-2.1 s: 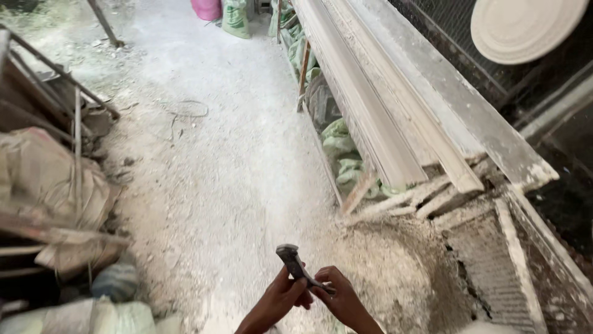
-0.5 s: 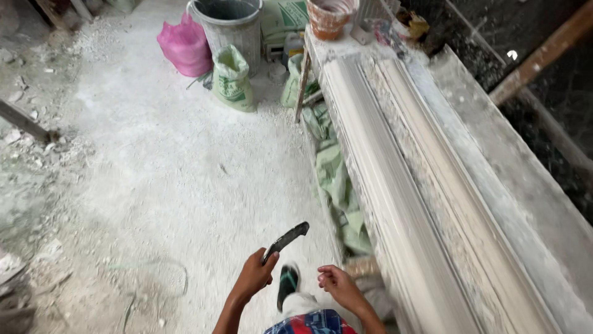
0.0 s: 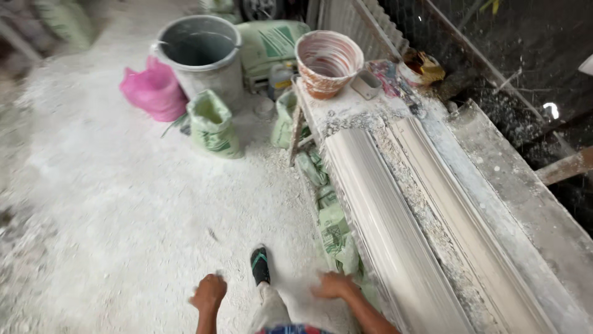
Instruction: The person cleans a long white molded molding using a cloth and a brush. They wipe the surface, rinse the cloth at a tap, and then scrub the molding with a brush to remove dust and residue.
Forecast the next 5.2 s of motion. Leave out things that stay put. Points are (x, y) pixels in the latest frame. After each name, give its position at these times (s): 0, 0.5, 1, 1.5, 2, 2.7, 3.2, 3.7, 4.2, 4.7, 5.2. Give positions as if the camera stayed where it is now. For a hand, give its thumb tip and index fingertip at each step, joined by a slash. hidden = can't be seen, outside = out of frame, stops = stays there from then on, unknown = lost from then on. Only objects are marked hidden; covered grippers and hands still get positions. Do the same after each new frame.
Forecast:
dark curved scraper: (219, 276) (332, 140) (389, 83) (392, 75) stops
white cloth: (587, 65) (587, 65) (587, 65) outside outside (284, 256) (233, 219) (226, 191) (237, 171) (253, 168) (247, 153)
left hand: (229, 264)/(229, 272) (310, 165)/(300, 175) (381, 115)/(378, 116) (413, 120)/(399, 104) (504, 114)/(514, 134) (279, 194)/(276, 213) (230, 221)/(262, 214) (213, 180)/(231, 190) (219, 225)/(224, 248) (283, 175)/(296, 193) (267, 169)/(275, 187)
right hand: (314, 271)/(301, 265) (338, 213)/(332, 211) (437, 199)/(432, 195) outside outside (308, 321)/(315, 315) (232, 209)/(240, 225) (268, 261)/(274, 252) (307, 154)/(321, 144) (277, 189)/(287, 188) (231, 212)/(239, 216)

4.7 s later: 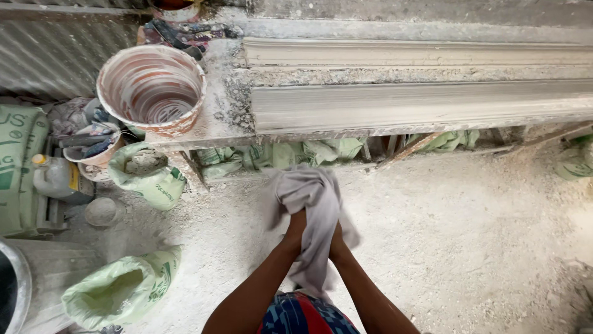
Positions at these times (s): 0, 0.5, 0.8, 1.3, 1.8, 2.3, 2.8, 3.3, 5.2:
white cloth: (310, 213) (268, 225) (312, 245) (325, 256) (331, 220) (313, 231) (337, 211) (340, 186) outside
left hand: (316, 185)/(327, 178) (285, 206)/(298, 202) (348, 272)/(360, 272) (340, 250)/(345, 243) (338, 197)/(355, 184) (332, 213)/(343, 196) (306, 257)/(321, 239) (342, 207)/(340, 188) unknown
right hand: (313, 197)/(304, 189) (309, 252)/(301, 248) (294, 250)/(280, 247) (310, 265)/(297, 260) (318, 239)/(308, 222) (324, 204)/(320, 184) (350, 185)/(342, 168) (348, 160)/(336, 147) (343, 88)/(336, 87)

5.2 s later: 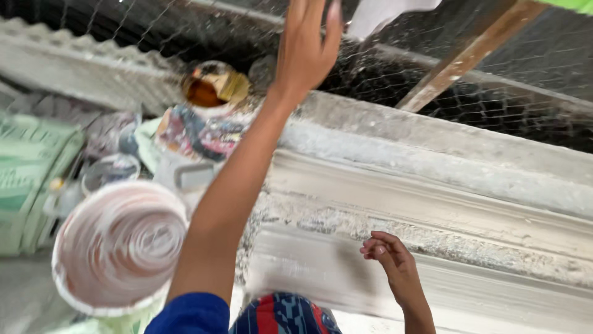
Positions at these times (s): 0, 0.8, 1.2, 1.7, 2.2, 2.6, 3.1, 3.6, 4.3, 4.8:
plaster-streaked orange bucket: (122, 247) (122, 247) (168, 239) (106, 152) (163, 132) (159, 131) (150, 131) stops
putty knife with purple handle: hidden hidden (235, 131) (235, 131) (235, 131) (235, 131) (250, 136) (220, 142) (149, 220) (156, 231)
right hand: (378, 247)/(371, 235) (317, 241)/(311, 235) (267, 202)/(265, 198) (270, 203)/(268, 200) (304, 254)/(305, 252) (300, 265)/(298, 262) (306, 249)/(303, 243) (343, 230)/(337, 226) (275, 236)/(268, 235) (229, 236)/(227, 235)

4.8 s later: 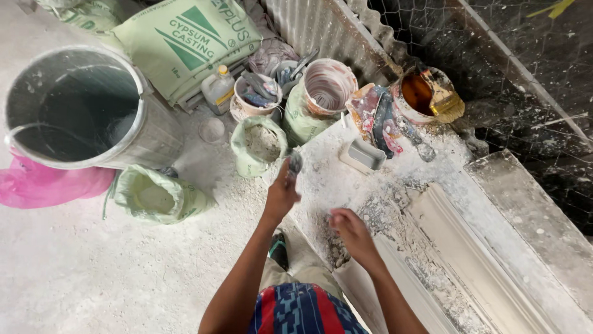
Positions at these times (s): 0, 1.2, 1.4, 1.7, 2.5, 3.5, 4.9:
putty knife with purple handle: (293, 168) (323, 189) (316, 194) (329, 198) (474, 259) (475, 241) (476, 250)
left hand: (295, 184)/(291, 160) (304, 197)/(301, 182) (313, 201)/(319, 201) (320, 207)/(323, 210) (432, 251)/(434, 234) (441, 231)/(439, 221) (449, 246)/(447, 245)
right hand: (335, 216)/(329, 212) (323, 214)/(333, 206) (309, 240)/(318, 215) (341, 251)/(345, 234) (453, 272)/(456, 253) (462, 248)/(460, 237) outside

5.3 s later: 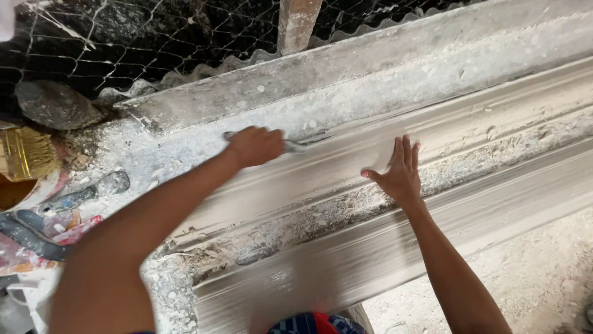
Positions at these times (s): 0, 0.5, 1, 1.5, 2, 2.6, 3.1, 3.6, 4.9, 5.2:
putty knife with purple handle: (278, 143) (324, 127) (363, 112) (294, 134) (431, 88) (458, 80) (440, 90) (512, 55) (546, 54) (521, 66)
left hand: (274, 149)/(271, 147) (323, 133)/(317, 133) (363, 116)/(357, 118) (311, 143)/(303, 129) (439, 96)/(431, 93) (462, 85)/(457, 83) (446, 96)/(437, 91) (523, 61)/(511, 59) (543, 62)/(534, 61) (531, 77)/(517, 75)
right hand: (361, 174)/(402, 137) (358, 175)/(399, 138) (343, 177)/(381, 142) (464, 125)/(499, 98) (462, 132)/(498, 106) (488, 136)/(488, 120) (562, 101)/(589, 74) (560, 99)/(590, 72) outside outside

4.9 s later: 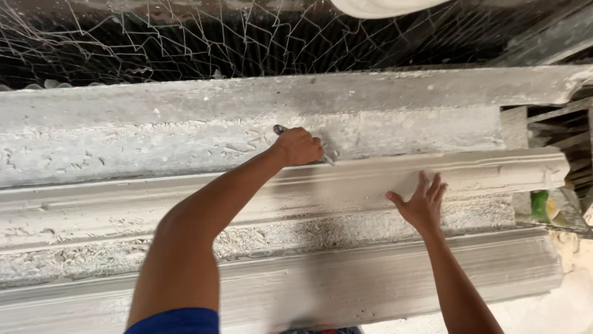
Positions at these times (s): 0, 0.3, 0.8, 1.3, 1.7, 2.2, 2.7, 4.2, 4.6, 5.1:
putty knife with purple handle: (310, 148) (265, 157) (295, 153) (394, 140) (366, 146) (377, 161) (389, 158) (486, 149) (503, 150) (420, 175)
left hand: (304, 157)/(300, 153) (271, 172)/(266, 165) (304, 163)/(302, 153) (399, 148)/(388, 144) (361, 154)/(362, 139) (367, 166)/(374, 157) (386, 162)/(391, 154) (475, 153)/(468, 152) (495, 150)/(488, 148) (416, 188)/(412, 174)
right hand: (387, 195)/(425, 171) (384, 196)/(423, 174) (374, 194)/(411, 172) (419, 189)/(424, 177) (507, 158)/(502, 169) (498, 170)/(491, 181) (496, 179)/(495, 188) (491, 170)/(487, 179) (489, 169)/(490, 174) (496, 171)/(524, 158)

